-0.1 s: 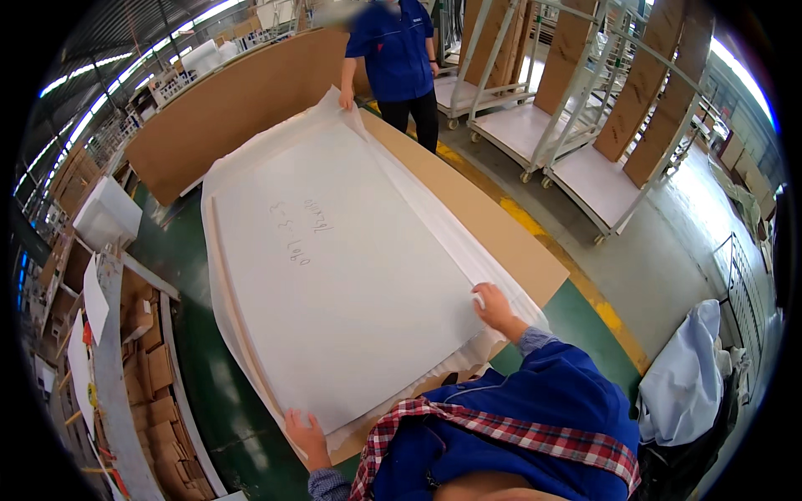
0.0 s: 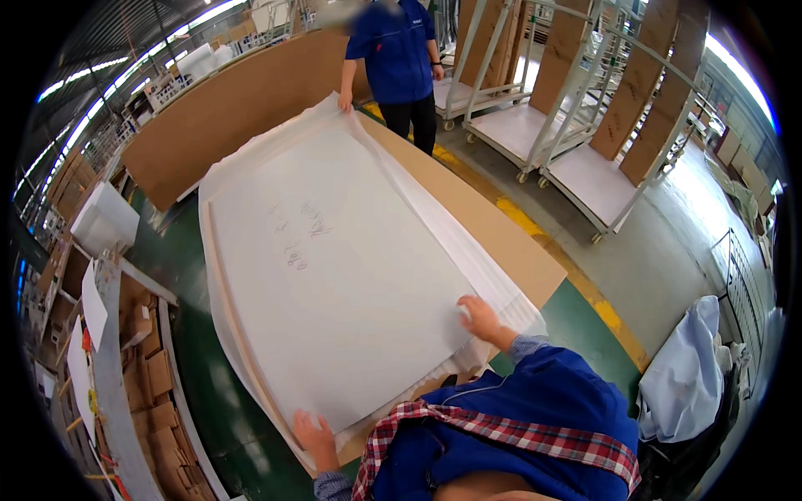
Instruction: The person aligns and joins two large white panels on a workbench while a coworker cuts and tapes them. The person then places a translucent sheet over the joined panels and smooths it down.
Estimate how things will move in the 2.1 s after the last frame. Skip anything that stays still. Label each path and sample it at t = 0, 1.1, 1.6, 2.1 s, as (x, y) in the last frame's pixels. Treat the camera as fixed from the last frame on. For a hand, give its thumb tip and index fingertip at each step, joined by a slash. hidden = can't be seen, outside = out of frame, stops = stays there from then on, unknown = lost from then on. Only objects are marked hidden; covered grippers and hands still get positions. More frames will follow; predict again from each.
large white panel with handwriting: (332, 272) (334, 278) (335, 279) (350, 280)
left hand: (321, 420)/(308, 415) (386, 406)/(363, 389) (386, 404)/(363, 387) (380, 405)/(357, 387)
right hand: (463, 317)/(461, 305) (447, 366)/(442, 325) (446, 365)/(442, 324) (439, 365)/(436, 323)

